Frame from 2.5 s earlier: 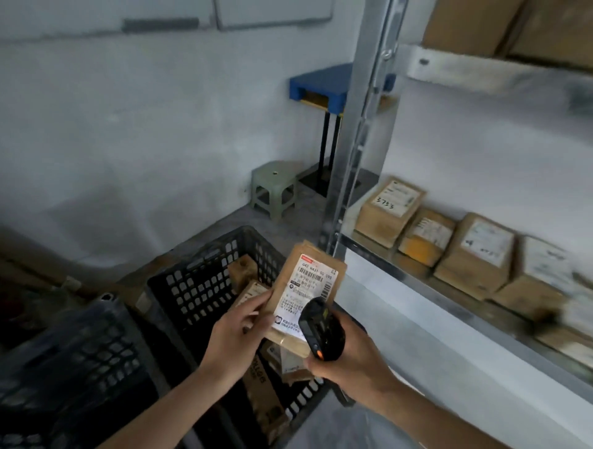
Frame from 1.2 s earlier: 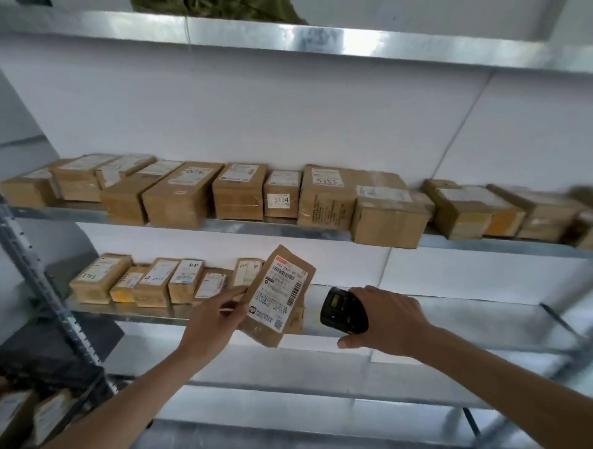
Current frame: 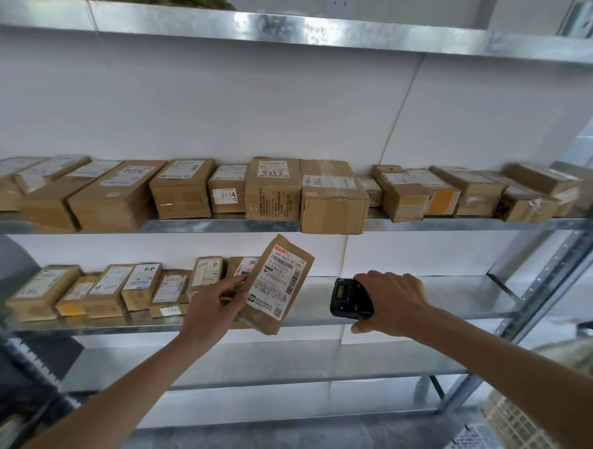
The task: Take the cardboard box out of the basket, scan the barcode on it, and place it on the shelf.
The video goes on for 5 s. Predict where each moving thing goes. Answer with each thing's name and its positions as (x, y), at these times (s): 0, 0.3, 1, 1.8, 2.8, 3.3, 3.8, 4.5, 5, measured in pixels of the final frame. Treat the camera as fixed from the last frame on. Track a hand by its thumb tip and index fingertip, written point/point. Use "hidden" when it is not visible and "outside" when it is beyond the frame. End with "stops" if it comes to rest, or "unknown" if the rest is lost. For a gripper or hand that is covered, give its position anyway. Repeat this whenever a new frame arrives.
black handheld barcode scanner: (351, 299) (355, 296) (314, 312) (303, 307) (306, 292) (251, 277) outside outside outside
flat cardboard box with red-logo label: (274, 283) (282, 281) (295, 300) (291, 301) (282, 295) stops
left hand: (246, 292)/(246, 273) (255, 290)/(255, 273) (284, 309)/(281, 302) (283, 315)/(280, 301) (288, 302)/(280, 291) (230, 288)/(226, 278) outside outside outside
right hand: (348, 323)/(355, 287) (353, 324)/(362, 287) (308, 332)/(311, 295) (301, 322)/(302, 300) (306, 306)/(307, 284) (247, 297)/(247, 269) outside outside outside

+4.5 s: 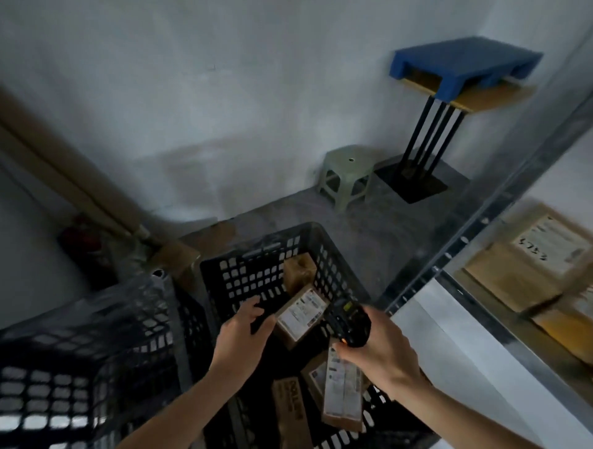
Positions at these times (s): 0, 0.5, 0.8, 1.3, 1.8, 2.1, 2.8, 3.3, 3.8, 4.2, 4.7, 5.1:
black handheld barcode scanner: (347, 321) (326, 309) (322, 302) (319, 303) (318, 291) (323, 278) (384, 337) outside hidden hidden hidden hidden
cardboard box with large white label: (300, 315) (300, 315) (300, 315) (296, 316) (288, 303) (290, 292) (310, 332) outside hidden hidden hidden hidden
left hand: (273, 309)/(257, 290) (276, 305)/(268, 296) (277, 312)/(266, 303) (277, 315)/(278, 317) (265, 301)/(266, 296) (266, 295)/(262, 288) (273, 345)/(270, 346) outside unknown
right hand: (330, 345)/(347, 315) (314, 328)/(330, 310) (309, 318)/(322, 307) (309, 319)/(317, 309) (303, 311)/(313, 299) (311, 300)/(317, 280) (338, 365)/(366, 309) outside unknown

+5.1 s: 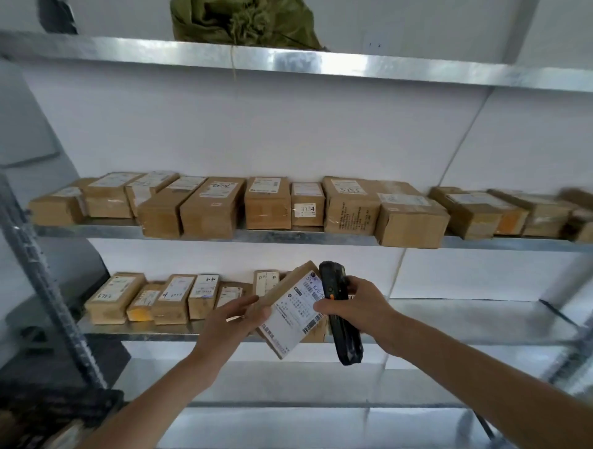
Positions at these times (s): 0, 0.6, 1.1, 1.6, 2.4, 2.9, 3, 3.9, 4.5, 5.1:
black handheld barcode scanner: (338, 304) (383, 307) (396, 317) (414, 324) (428, 318) (469, 318) (475, 320) (397, 314) (382, 301) (386, 299)
cardboard box with large white label: (290, 309) (334, 314) (341, 299) (349, 287) (380, 291) (447, 307) (454, 312) (387, 308) (376, 297) (378, 295)
left hand: (271, 306)/(270, 298) (310, 308)/(313, 298) (312, 293)/(312, 282) (320, 279)/(319, 273) (352, 285)/(350, 284) (440, 314)/(425, 301) (450, 324)/(434, 308) (385, 325)/(384, 313) (375, 310)/(366, 301) (375, 305)/(362, 297)
right hand: (316, 306)/(321, 295) (359, 320)/(365, 296) (387, 350)/(399, 311) (411, 355)/(420, 314) (419, 355)/(427, 309) (455, 341)/(457, 293) (460, 341)/(463, 299) (391, 326)/(388, 306) (382, 315)/(378, 293) (389, 312)/(382, 290)

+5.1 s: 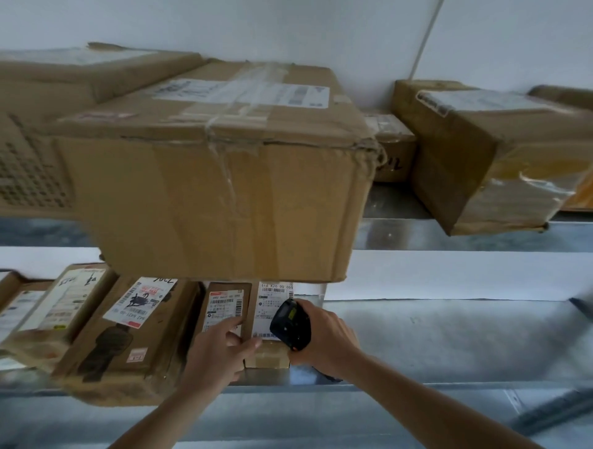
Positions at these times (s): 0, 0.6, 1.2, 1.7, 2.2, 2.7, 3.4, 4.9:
black handheld barcode scanner: (291, 325) (203, 344) hidden hidden outside outside outside outside
cardboard box with large white label: (269, 322) (257, 294) stops
left hand: (262, 341)/(247, 319) (96, 331)/(101, 314) unknown
right hand: (289, 354)/(290, 304) (179, 394)/(196, 299) unknown

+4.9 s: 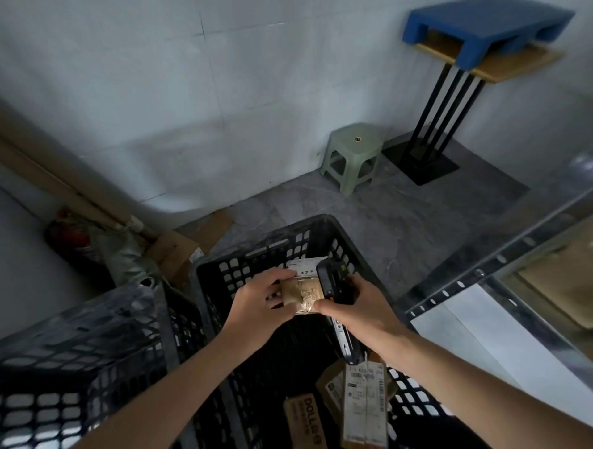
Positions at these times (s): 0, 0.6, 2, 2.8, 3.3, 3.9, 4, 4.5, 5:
black handheld barcode scanner: (336, 292) (370, 302) hidden hidden hidden hidden hidden hidden hidden
small cardboard box marked 3753: (304, 285) (330, 286) outside hidden hidden hidden hidden hidden hidden
left hand: (297, 304)/(298, 275) (312, 302)/(319, 282) outside unknown
right hand: (317, 307)/(324, 294) (354, 328)/(355, 304) unknown

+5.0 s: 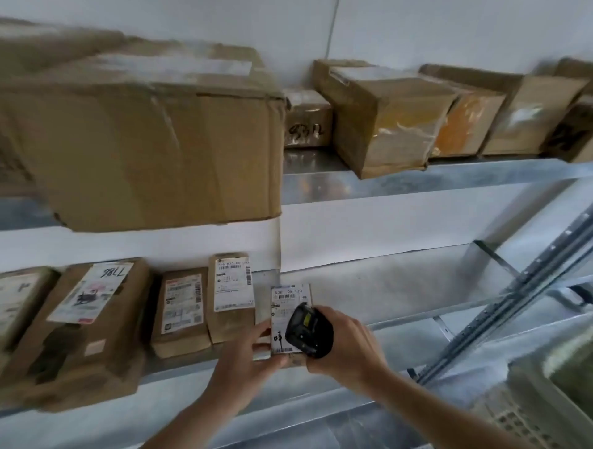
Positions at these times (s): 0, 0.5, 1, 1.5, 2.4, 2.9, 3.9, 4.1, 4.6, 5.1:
black handheld barcode scanner: (309, 331) (308, 310) (304, 293) (312, 294) hidden hidden outside outside outside outside
small cardboard box marked 3753: (289, 321) (291, 302) (288, 287) (286, 287) hidden hidden hidden hidden hidden hidden
left hand: (291, 359)/(281, 320) (287, 331)/(279, 302) (284, 314)/(278, 293) (287, 313)/(272, 293) unknown
right hand: (305, 363)/(306, 313) (304, 335)/(304, 297) (298, 314)/(300, 285) (315, 316)/(309, 280) unknown

